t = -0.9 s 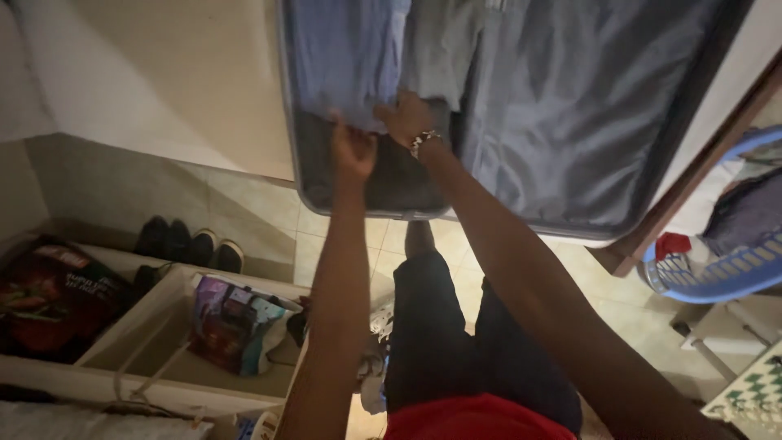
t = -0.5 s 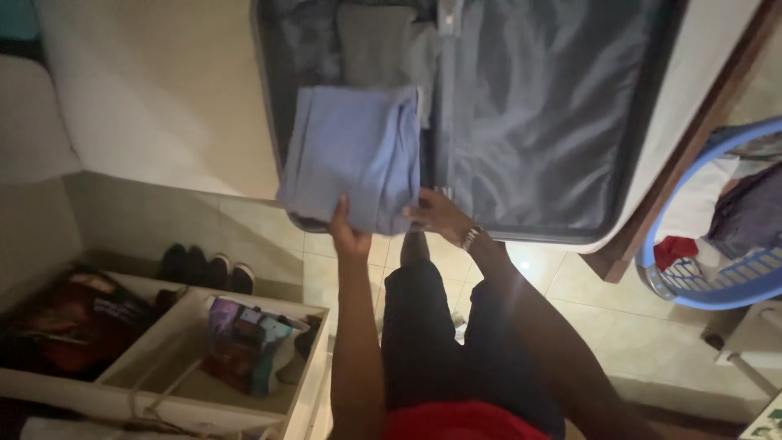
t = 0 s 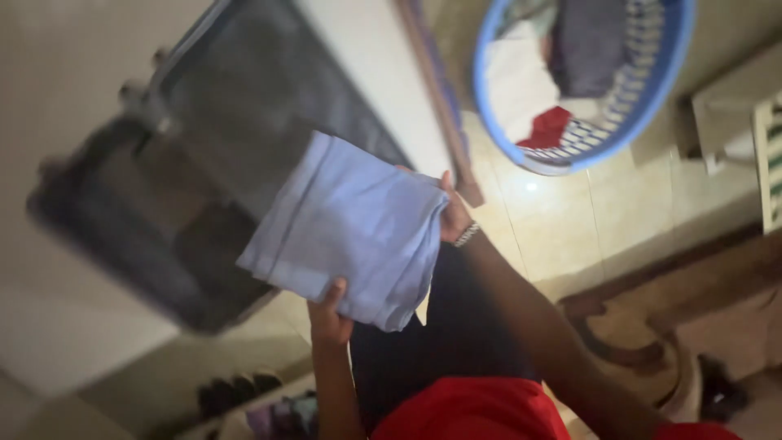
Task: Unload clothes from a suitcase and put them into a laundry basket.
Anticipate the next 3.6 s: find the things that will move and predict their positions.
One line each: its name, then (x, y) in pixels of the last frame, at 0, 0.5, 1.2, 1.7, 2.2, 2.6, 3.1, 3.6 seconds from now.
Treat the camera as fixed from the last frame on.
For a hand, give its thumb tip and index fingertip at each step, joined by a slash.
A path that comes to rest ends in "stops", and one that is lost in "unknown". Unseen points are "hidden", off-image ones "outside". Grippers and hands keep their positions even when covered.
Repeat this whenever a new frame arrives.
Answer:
light blue folded garment: (348, 230) (553, 155) (560, 82) stops
black folded garment: (222, 251) (222, 251) (222, 251) (222, 251) (222, 251) (217, 235) (249, 239) (492, 163)
left hand: (342, 284)/(334, 256) (563, 162)/(544, 131) (505, 143)/(508, 118) (359, 148)/(352, 135) (196, 262)/(183, 261) (205, 264)/(197, 268) (211, 261)/(226, 250) (471, 187)/(451, 150)
right hand: (448, 170)/(399, 176) (650, 178)/(624, 155) (543, 195)/(536, 189) (436, 120)/(432, 110) (239, 222)/(238, 202) (227, 242)/(241, 206) (263, 269)/(268, 248) (530, 168)/(509, 163)

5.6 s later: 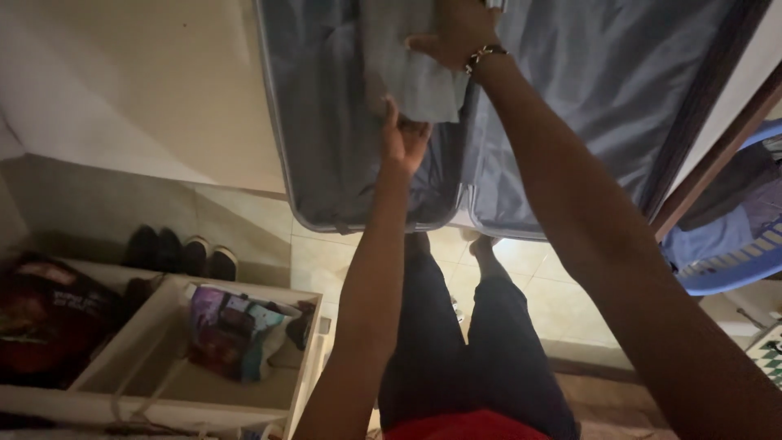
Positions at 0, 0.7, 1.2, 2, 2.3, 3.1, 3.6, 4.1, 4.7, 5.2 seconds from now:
grey folded garment: (413, 59) (421, 184) (549, 273) (683, 169) (696, 154) stops
blue plastic laundry basket: (733, 214) (733, 214) (733, 214) (733, 214) (733, 214) (781, 203) (683, 241) (559, 288) (445, 276) (343, 264)
left hand: (385, 107)/(404, 106) (411, 223)/(414, 202) (677, 346)/(639, 305) outside outside (716, 248)/(708, 245) (596, 307)/(577, 301) (518, 345)/(496, 356) (489, 320)/(483, 322) (371, 307)/(371, 313)
right hand: (413, 41)/outside (486, 223)/(481, 198) (691, 372)/(651, 334) outside outside outside (780, 213)/(779, 206) (631, 311)/(623, 306) (530, 300)/(524, 284) (401, 276)/(408, 255)

